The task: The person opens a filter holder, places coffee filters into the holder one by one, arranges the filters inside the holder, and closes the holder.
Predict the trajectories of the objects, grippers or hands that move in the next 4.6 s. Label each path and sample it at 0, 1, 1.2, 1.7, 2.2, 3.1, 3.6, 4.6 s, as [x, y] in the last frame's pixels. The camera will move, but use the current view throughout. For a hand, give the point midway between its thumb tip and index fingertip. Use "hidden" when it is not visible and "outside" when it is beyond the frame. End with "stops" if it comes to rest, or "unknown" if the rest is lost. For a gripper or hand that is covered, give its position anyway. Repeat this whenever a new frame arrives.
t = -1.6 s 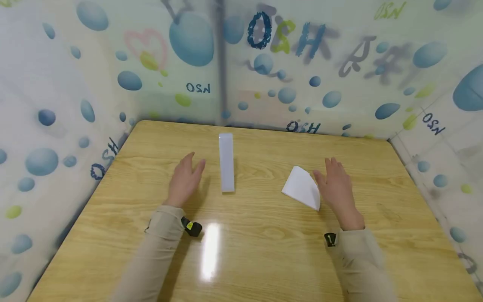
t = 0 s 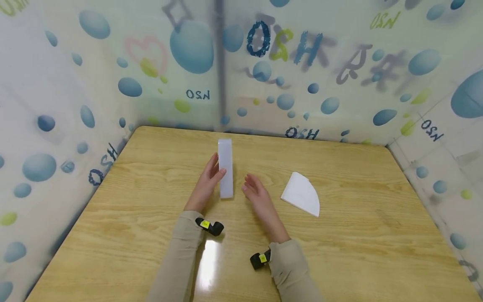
white filter holder with translucent hinged lid: [226, 169] [229, 173] [230, 173] [231, 175] [232, 177] [234, 179] stops
left hand: [217, 160] [223, 162] [223, 162] [224, 164] stops
right hand: [242, 181] [232, 188] stops

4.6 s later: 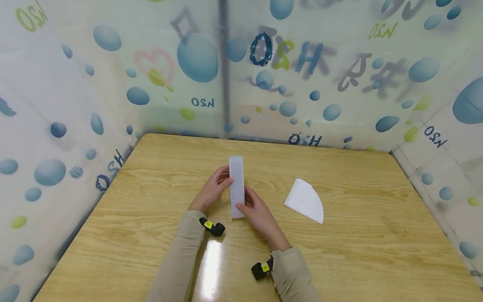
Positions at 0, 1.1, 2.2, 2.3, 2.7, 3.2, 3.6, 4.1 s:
left hand: [228, 172] [230, 175] [229, 175] [229, 176] [229, 178] [231, 179] [233, 185] [233, 186]

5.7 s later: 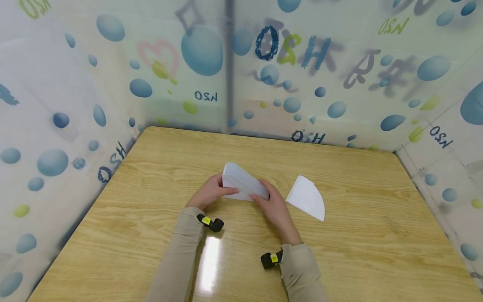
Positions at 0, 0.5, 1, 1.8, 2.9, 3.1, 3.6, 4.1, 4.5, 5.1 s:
right hand: [251, 187] [251, 187] [252, 188] [252, 188] [257, 187] [259, 186] [259, 186] [260, 186] [262, 187] [265, 189]

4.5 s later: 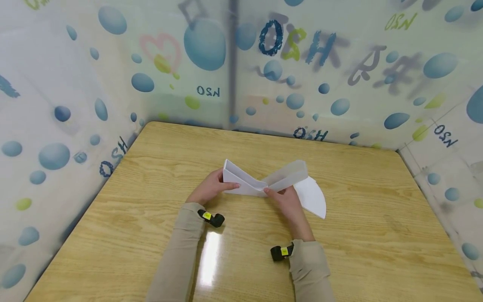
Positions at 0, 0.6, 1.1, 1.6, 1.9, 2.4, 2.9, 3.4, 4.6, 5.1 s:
white fan-shaped paper coffee filters: [310, 196] [310, 196] [310, 196] [310, 196] [310, 196] [310, 196] [310, 196] [308, 195] [313, 195] [316, 188]
right hand: [264, 184] [266, 186] [269, 186] [283, 181] [292, 180] [313, 178] [316, 185] [313, 190] [320, 195] [324, 189]

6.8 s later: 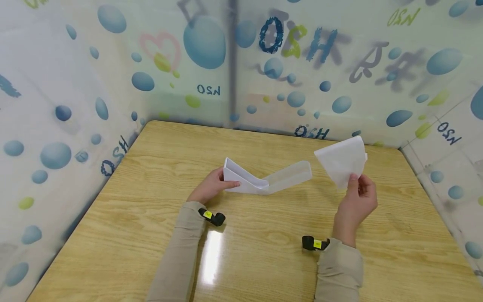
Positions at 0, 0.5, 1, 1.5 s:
white fan-shaped paper coffee filters: [343, 160] [339, 152] [304, 149] [274, 155]
right hand: [351, 173] [346, 166] [315, 162] [287, 165]

